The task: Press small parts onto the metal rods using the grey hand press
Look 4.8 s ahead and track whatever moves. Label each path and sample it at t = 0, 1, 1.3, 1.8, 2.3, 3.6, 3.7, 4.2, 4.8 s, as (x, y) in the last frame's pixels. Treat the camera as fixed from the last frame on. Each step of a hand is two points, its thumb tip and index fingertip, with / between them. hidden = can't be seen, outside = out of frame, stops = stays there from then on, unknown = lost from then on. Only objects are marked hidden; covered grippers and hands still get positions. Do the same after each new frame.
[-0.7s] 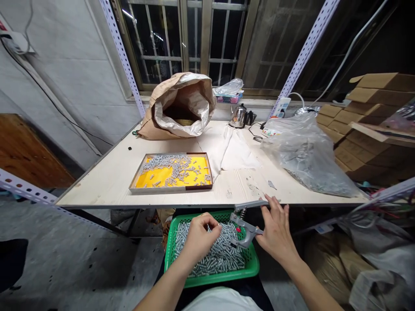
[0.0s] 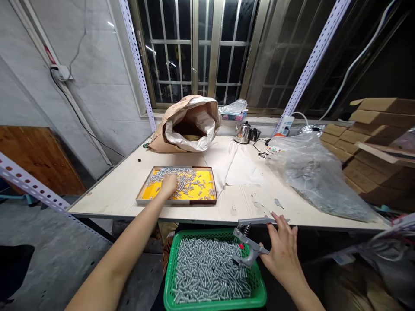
grey hand press: (250, 242) (225, 228) (224, 230) (226, 227) (225, 227) (226, 236) (228, 237) (246, 259) (243, 245)
right hand: (263, 240)/(264, 225) (244, 230)/(239, 205) (245, 232)/(238, 207) (246, 230)/(242, 202) (243, 227)/(241, 203) (245, 235)/(241, 217) (248, 237)/(244, 218) (260, 257)/(260, 238) (257, 244)/(259, 228)

